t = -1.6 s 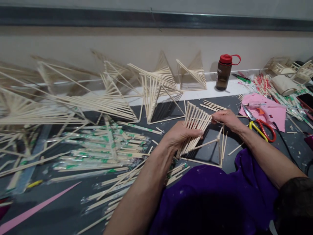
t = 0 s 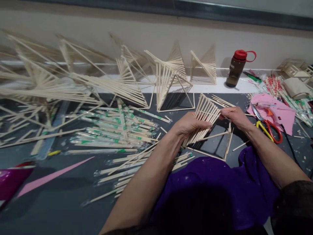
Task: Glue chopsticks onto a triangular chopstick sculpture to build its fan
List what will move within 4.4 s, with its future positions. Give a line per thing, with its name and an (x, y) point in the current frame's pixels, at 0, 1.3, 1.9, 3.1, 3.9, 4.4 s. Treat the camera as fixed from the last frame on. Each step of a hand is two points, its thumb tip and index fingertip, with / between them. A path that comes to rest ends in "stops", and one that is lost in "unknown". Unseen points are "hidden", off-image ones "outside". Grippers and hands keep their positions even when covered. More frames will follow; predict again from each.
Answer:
left hand: (213, 128)/(209, 123) (202, 140)/(200, 132) (202, 140)/(200, 133) (203, 141)/(202, 132) (204, 144)/(203, 137) (212, 132)/(213, 128)
right hand: (219, 112)/(220, 118) (219, 112)/(222, 119) (219, 112)/(221, 119) (220, 111)/(221, 120) (222, 112)/(223, 119) (227, 100)/(223, 101)

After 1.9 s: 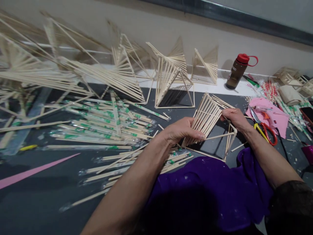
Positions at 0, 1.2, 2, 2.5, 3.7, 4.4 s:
triangular chopstick fan sculpture: (209, 126) (210, 126) (212, 127) (213, 123) (205, 120) (205, 119)
left hand: (205, 140)/(201, 132) (205, 140)/(203, 131) (207, 143)/(205, 136) (215, 131)/(216, 128) (217, 125)/(212, 122) (218, 125)/(214, 120)
right hand: (221, 112)/(222, 119) (222, 112)/(222, 120) (223, 112)/(223, 120) (230, 101)/(225, 102) (216, 129)/(217, 129) (216, 129)/(216, 130)

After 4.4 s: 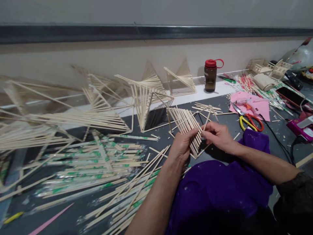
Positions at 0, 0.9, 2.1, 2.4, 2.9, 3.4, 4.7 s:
triangular chopstick fan sculpture: (189, 128) (186, 123) (193, 132) (194, 133) (194, 132) (194, 132) (195, 111)
left hand: (202, 129)/(199, 125) (185, 120)/(182, 117) (197, 128)/(193, 124) (200, 129)/(196, 127) (200, 131)/(195, 127) (202, 131)/(196, 127) (179, 119)/(175, 112)
right hand: (202, 133)/(203, 134) (206, 147)/(201, 138) (204, 112)/(203, 114) (205, 113)/(205, 116) (205, 112)/(205, 115) (204, 113)/(206, 117) (208, 101)/(208, 108)

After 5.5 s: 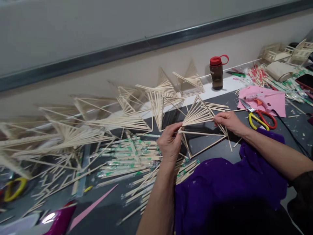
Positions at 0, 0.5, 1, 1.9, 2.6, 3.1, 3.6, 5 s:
left hand: (182, 128)/(182, 125) (181, 129)/(182, 126) (182, 129)/(182, 126) (182, 129)/(182, 126) (181, 128)/(182, 126) (181, 129)/(178, 121) (177, 133)/(173, 127) (179, 134)/(180, 131)
right hand: (213, 119)/(214, 124) (212, 122)/(213, 128) (212, 122)/(214, 128) (213, 123)/(213, 129) (214, 122)/(214, 129) (227, 104)/(224, 104) (227, 107)/(225, 108) (231, 108)/(229, 109)

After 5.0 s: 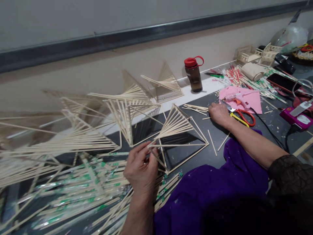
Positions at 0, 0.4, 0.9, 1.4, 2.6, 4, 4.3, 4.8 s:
wooden chopstick: hidden (199, 103) (211, 71) (204, 99) (216, 130) hidden (228, 118) (228, 118)
wooden chopstick: (212, 142) (212, 142) (212, 142) (212, 142) (212, 142) (171, 123) (167, 133) (169, 138)
left hand: (154, 148)/(156, 145) (154, 148)/(156, 145) (154, 147)/(157, 146) (155, 148)/(155, 146) (153, 146)/(156, 141) (150, 149)/(147, 143) (150, 149)/(145, 143) (152, 147)/(152, 142)
right hand: (212, 111)/(211, 111) (209, 107)/(210, 106) (219, 90)/(217, 92) (210, 117)/(209, 115) (222, 141)/(220, 139) (185, 130)/(182, 131) (184, 132)/(186, 137) (186, 133)/(188, 138)

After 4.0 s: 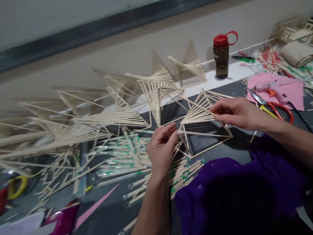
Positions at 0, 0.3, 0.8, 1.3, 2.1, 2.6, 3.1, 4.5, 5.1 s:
wooden chopstick: hidden (257, 111) (257, 111) (257, 111) (257, 111) (257, 111) hidden (192, 123) (195, 127)
wooden chopstick: (203, 108) (195, 120) (194, 125) (196, 122) (217, 108) (224, 144) stops
left hand: (177, 131)/(174, 125) (176, 131)/(172, 125) (178, 129)/(178, 125) (179, 127)/(181, 124) (165, 130)/(161, 124) unknown
right hand: (215, 118)/(211, 118) (212, 119)/(212, 125) (213, 121)/(213, 127) (214, 119)/(209, 121) (243, 112)/(239, 112) (254, 131)/(251, 130) (258, 113)/(260, 108) (209, 123)/(208, 126) (214, 125)/(212, 129)

